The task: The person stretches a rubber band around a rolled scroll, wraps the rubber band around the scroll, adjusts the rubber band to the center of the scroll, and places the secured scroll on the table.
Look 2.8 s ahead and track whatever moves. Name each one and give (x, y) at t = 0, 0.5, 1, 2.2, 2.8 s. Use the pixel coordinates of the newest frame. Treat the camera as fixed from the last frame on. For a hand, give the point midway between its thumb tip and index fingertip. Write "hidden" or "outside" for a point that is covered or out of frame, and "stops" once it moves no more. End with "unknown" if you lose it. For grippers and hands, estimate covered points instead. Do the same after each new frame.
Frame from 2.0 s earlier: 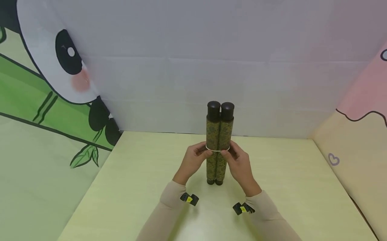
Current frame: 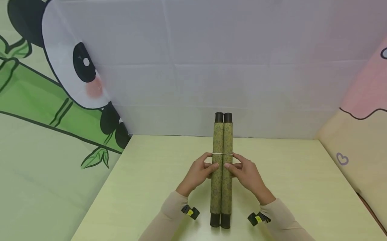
green patterned scroll with rubber band: (222, 165) (217, 176) (217, 182) (218, 176) (218, 175)
left hand: (211, 158) (208, 169) (208, 178) (209, 175) (208, 174)
right hand: (223, 158) (217, 169) (216, 176) stops

